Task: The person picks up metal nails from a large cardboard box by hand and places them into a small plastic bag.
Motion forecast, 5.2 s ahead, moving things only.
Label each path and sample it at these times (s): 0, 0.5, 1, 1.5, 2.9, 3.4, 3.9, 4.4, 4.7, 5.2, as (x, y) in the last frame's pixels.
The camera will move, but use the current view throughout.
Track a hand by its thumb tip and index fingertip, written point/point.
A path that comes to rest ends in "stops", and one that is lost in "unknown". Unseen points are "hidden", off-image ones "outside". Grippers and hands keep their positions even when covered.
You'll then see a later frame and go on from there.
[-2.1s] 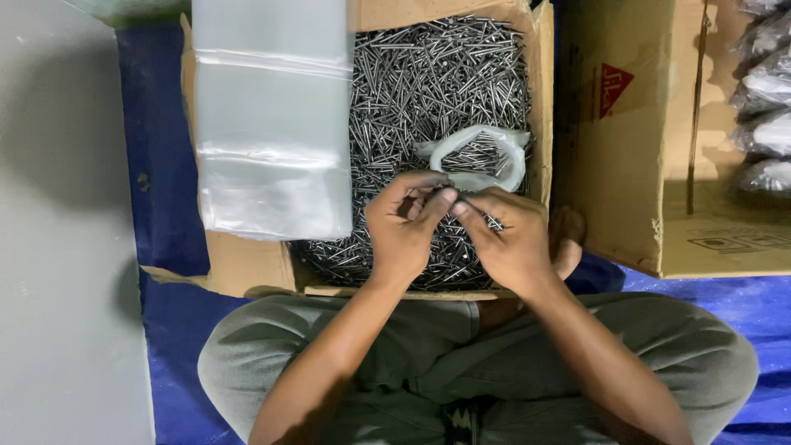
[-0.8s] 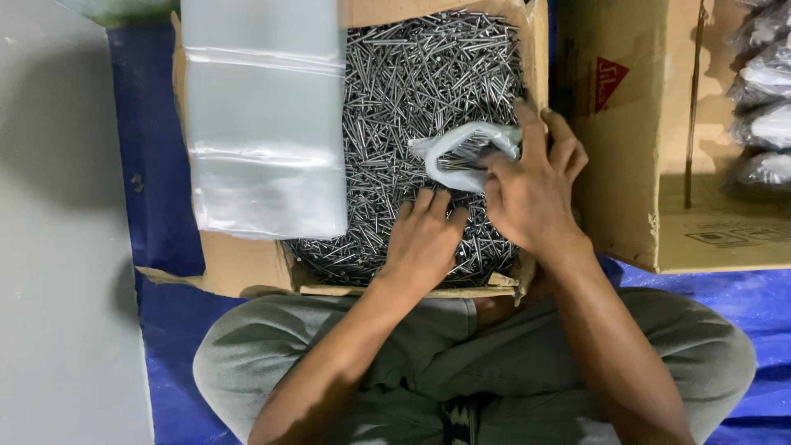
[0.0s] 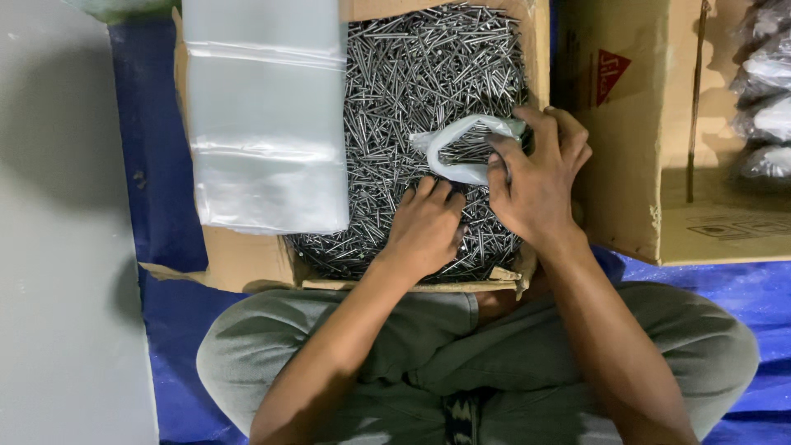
small bunch of metal nails: hidden hidden (449, 202) (458, 192) (457, 185) (486, 167) (500, 164) stops
left hand: (457, 230)/(460, 207) (449, 229)/(467, 219) (457, 200)/(466, 195) (459, 185)/(461, 177) (449, 179)/(445, 171) (434, 217)/(438, 207) (426, 215)/(426, 198) (424, 217)/(430, 204) (426, 216)/(431, 203) (415, 209)/(425, 202)
right hand: (498, 159)/(495, 147) (496, 157)/(497, 151) (487, 171)/(479, 168) (462, 196)/(468, 181) (464, 186)/(469, 188) (480, 166)/(483, 167) (490, 159)/(494, 160) (488, 160)/(490, 163) (492, 157)/(494, 162) (496, 156)/(499, 160)

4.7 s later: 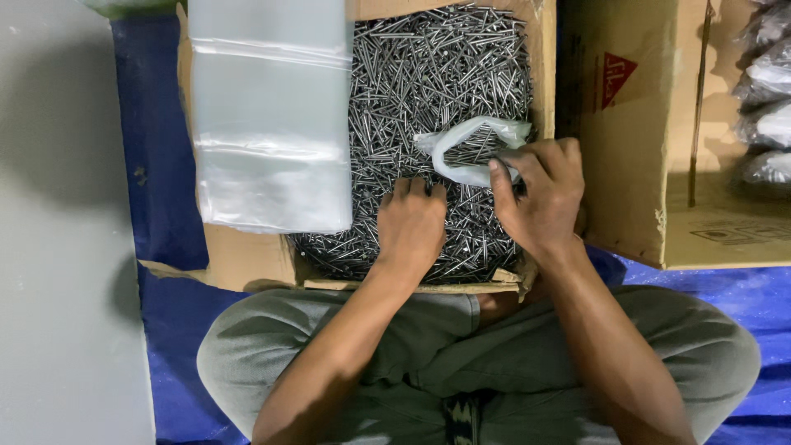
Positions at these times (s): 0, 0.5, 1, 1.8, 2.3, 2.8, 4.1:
small bunch of metal nails: hidden hidden (450, 189) (461, 186) (505, 175) hidden hidden
left hand: (429, 217)/(435, 203) (419, 210)/(429, 203) (445, 196)/(459, 186) (451, 180)/(450, 166) (452, 218)/(466, 200) (449, 203)/(465, 195) (450, 234)/(458, 213)
right hand: (498, 159)/(500, 164) (502, 157)/(505, 162) (465, 192)/(464, 191) (466, 194)/(471, 189) (497, 176)/(503, 178) (499, 239)/(510, 237) (491, 225)/(493, 219)

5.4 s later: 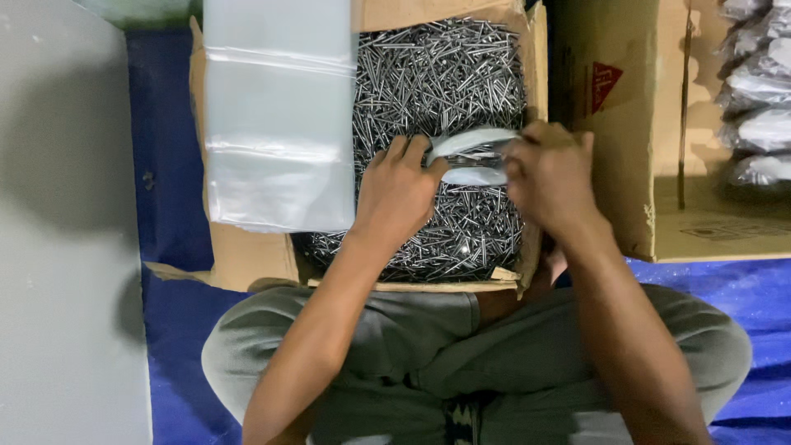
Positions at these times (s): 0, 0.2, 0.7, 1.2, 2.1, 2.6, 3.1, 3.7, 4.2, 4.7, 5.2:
small bunch of metal nails: hidden hidden hidden hidden (455, 216) (457, 240) (461, 232) (473, 145) hidden hidden hidden
left hand: (424, 183)/(436, 172) (421, 179)/(432, 166) (428, 164)/(451, 155) (450, 246)/(449, 232) (459, 223)/(459, 218) (452, 244)/(453, 238) (452, 237)/(454, 233) (438, 238)/(443, 232) (468, 230)/(461, 206) (471, 235)/(460, 223) (465, 236)/(455, 224)
right hand: (507, 165)/(505, 163) (517, 157)/(505, 154) (503, 173)/(508, 156) (524, 193)/(528, 187) (506, 191)/(502, 189) (475, 241)/(472, 233) (474, 241)/(475, 240) (492, 151)/(479, 155) (517, 204)/(526, 203) (501, 187)/(504, 187) (500, 188)/(504, 188)

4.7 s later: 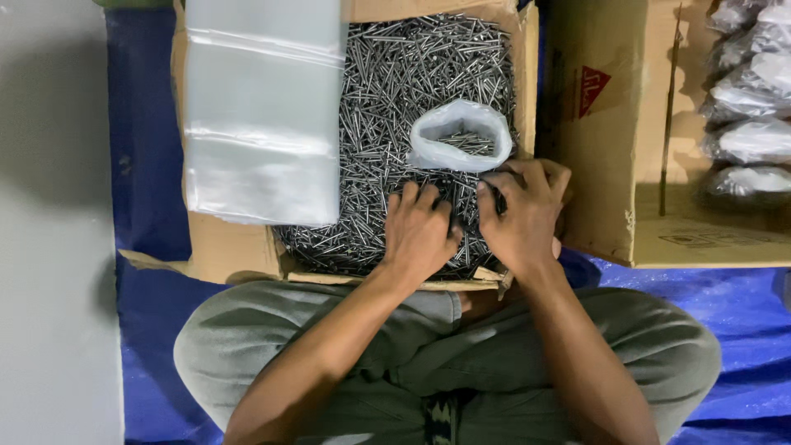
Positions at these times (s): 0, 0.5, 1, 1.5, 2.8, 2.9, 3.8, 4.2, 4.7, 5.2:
small bunch of metal nails: hidden hidden (434, 209) (433, 190) hidden hidden hidden hidden hidden hidden
small bunch of metal nails: hidden hidden hidden hidden hidden hidden hidden hidden (439, 216) (480, 152)
left hand: (454, 230)/(443, 218) (448, 231)/(439, 219) (434, 215)/(431, 213) (437, 188)/(434, 196) (418, 249)/(428, 219) (424, 248)/(426, 221) (421, 243)/(420, 228) (407, 247)/(410, 236) (434, 224)/(440, 213) (418, 221)/(424, 225)
right hand: (485, 183)/(488, 182) (483, 184)/(487, 184) (484, 182)/(488, 183) (446, 230)/(455, 199) (483, 189)/(487, 179) (483, 213)/(477, 201) (483, 197)/(487, 200) (481, 198)/(485, 206) (452, 225)/(454, 222) (476, 159)/(482, 154)

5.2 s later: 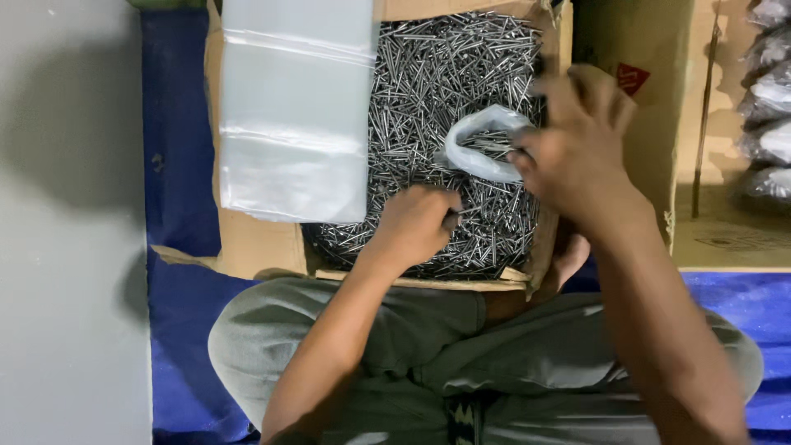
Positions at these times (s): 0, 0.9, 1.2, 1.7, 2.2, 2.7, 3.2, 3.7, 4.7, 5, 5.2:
small bunch of metal nails: hidden hidden hidden (475, 224) (451, 210) (480, 206) (493, 146) (491, 146) hidden hidden hidden
left hand: (448, 219)/(454, 224) (445, 242)/(441, 221) (443, 244)/(442, 225) (467, 232)/(468, 225) (455, 215)/(454, 206) (474, 218)/(483, 209) (441, 188)/(460, 162) (444, 181)/(457, 175) (468, 234)/(483, 211) (463, 229)/(479, 210) (466, 231)/(477, 214)
right hand: (509, 157)/(514, 153) (502, 216)/(504, 218) (507, 210)/(509, 210) (503, 223)/(497, 213) (530, 204)/(535, 199) (492, 205)/(494, 199) (499, 149)/(502, 140) (523, 162)/(501, 154) (516, 202)/(524, 179) (506, 206)/(515, 184) (508, 210)/(515, 191)

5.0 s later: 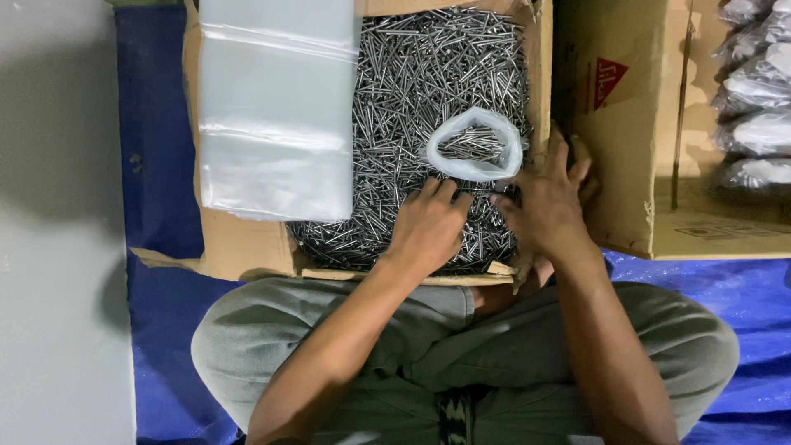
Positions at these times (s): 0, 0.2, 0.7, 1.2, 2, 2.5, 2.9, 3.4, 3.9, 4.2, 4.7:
small bunch of metal nails: hidden hidden hidden hidden (475, 204) (473, 200) (458, 202) (456, 204) (479, 209) (439, 164) (440, 155)
left hand: (450, 224)/(465, 204) (453, 226)/(463, 209) (451, 227)/(463, 211) (459, 220)/(456, 217) (467, 203)/(476, 198) (469, 196)/(475, 184) (474, 210)/(476, 202) (468, 209)/(475, 197) (476, 210)/(481, 189) (439, 175)/(446, 161) (428, 171)/(435, 156)
right hand: (491, 200)/(500, 178) (494, 204)/(500, 185) (505, 212)/(516, 198) (467, 151)/(474, 139) (485, 215)/(483, 209) (481, 215)/(485, 207) (510, 169)/(521, 160) (490, 159)/(497, 153) (477, 226)/(475, 225) (507, 173)/(517, 169) (489, 158)/(472, 145)

